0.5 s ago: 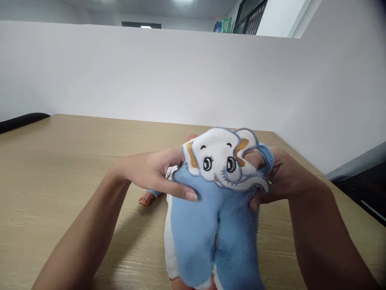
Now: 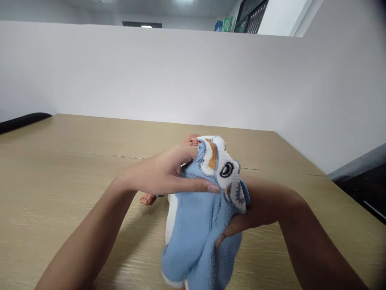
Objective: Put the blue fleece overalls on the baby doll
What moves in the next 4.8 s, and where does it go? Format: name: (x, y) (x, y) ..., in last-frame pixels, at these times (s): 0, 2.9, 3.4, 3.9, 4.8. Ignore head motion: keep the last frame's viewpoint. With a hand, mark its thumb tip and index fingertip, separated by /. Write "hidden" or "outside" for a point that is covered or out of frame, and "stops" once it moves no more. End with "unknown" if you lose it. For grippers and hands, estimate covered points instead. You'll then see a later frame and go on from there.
blue fleece elephant overalls: (206, 213) hidden (220, 188) (219, 177) (204, 268)

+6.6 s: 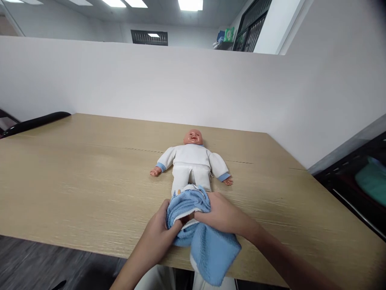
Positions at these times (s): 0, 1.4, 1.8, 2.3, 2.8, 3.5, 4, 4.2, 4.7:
blue fleece elephant overalls: (200, 230) (192, 227) (193, 226) (191, 212) (191, 201) (202, 201) stops
left hand: (182, 216)/(181, 208) (176, 221)/(176, 217) (177, 217)/(177, 206) (172, 199)/(172, 194) (172, 191)/(173, 187) (200, 178)/(200, 168) (208, 185)/(208, 182) (207, 189)/(211, 187) (205, 193)/(208, 192)
right hand: (195, 214)/(187, 208) (189, 216)/(185, 205) (188, 215)/(185, 201) (188, 209)/(184, 190) (196, 205)/(191, 177) (215, 187)/(213, 183) (217, 204)/(205, 199) (218, 197)/(205, 187) (218, 209)/(212, 210)

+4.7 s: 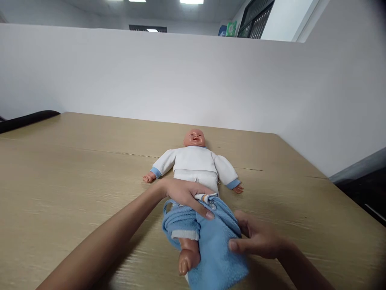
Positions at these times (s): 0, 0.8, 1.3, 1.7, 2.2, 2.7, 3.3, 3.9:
blue fleece elephant overalls: (208, 232) (213, 231) (212, 228) (214, 233) (214, 231) (214, 224) (211, 221) (211, 222)
left hand: (215, 226)/(217, 219) (219, 223)/(219, 226) (216, 220)/(220, 222) (210, 236)/(212, 226) (215, 229)/(215, 225) (205, 237)/(213, 225) (205, 238)/(212, 225) (206, 234)/(215, 225)

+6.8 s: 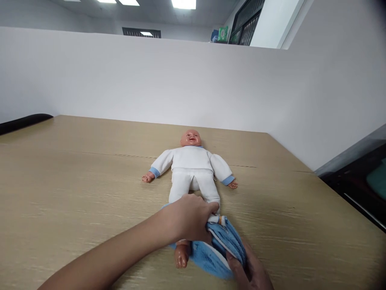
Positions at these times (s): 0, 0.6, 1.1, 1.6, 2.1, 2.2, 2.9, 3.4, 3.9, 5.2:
blue fleece elephant overalls: (214, 246) (214, 245) (214, 247) (215, 248) (214, 245) (214, 244) (213, 231) (206, 224) (199, 213) (193, 203)
left hand: (211, 242)/(212, 217) (213, 240)/(213, 213) (204, 252)/(214, 216) (203, 246)/(214, 215) (203, 242)/(215, 215) (203, 245)/(216, 215) (205, 235)/(215, 213) (199, 230)/(201, 222) (177, 214)/(182, 206) (178, 167)/(176, 167)
right hand: (229, 250)/(227, 233) (226, 249)/(217, 243) (228, 249)/(219, 240) (227, 255)/(224, 235) (220, 254)/(223, 232) (222, 251)/(223, 230) (224, 236)/(231, 219) (222, 246)/(220, 220) (220, 188)/(217, 189) (211, 180)/(211, 181)

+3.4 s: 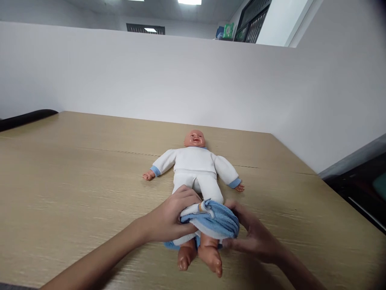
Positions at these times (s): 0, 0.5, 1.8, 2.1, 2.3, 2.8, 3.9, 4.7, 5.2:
blue fleece elephant overalls: (206, 222) (200, 212) (193, 201) (193, 203) (194, 202) (194, 204) (193, 198) (196, 195) (193, 204)
baby doll: (195, 172) (195, 172) (195, 172) (195, 172) (195, 172) (195, 172) (193, 175) (195, 174) (193, 180)
left hand: (199, 228)/(202, 220) (178, 212)/(183, 204) (180, 166)/(178, 166) (177, 173)/(173, 178) (175, 172)/(172, 181) (175, 175)/(177, 179) (176, 162)/(175, 170) (172, 175)/(175, 174) (173, 167)/(172, 173)
right hand: (222, 245)/(220, 219) (221, 188)/(218, 188) (212, 179)/(212, 181) (215, 182)/(215, 185) (219, 178)/(217, 179) (216, 179)/(207, 177) (213, 168)/(209, 169) (218, 177)/(214, 180) (220, 179)/(217, 181)

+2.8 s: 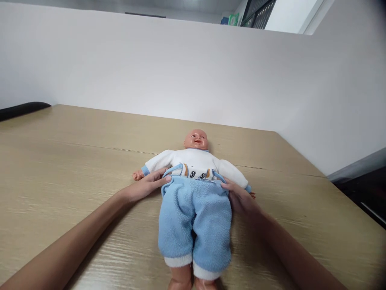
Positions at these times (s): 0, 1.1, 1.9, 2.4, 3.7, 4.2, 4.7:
blue fleece elephant overalls: (195, 211) (193, 203) (197, 200) (193, 210) (197, 205) (195, 209) (196, 203)
left hand: (175, 177)/(176, 181) (176, 163)/(174, 171) (170, 176)/(174, 175) (172, 168)/(170, 175) (176, 167)/(178, 169) (181, 168)/(178, 172) (177, 162)/(176, 165)
right hand: (220, 182)/(210, 179) (216, 170)/(211, 170) (222, 180)/(218, 183) (223, 182)/(221, 184) unknown

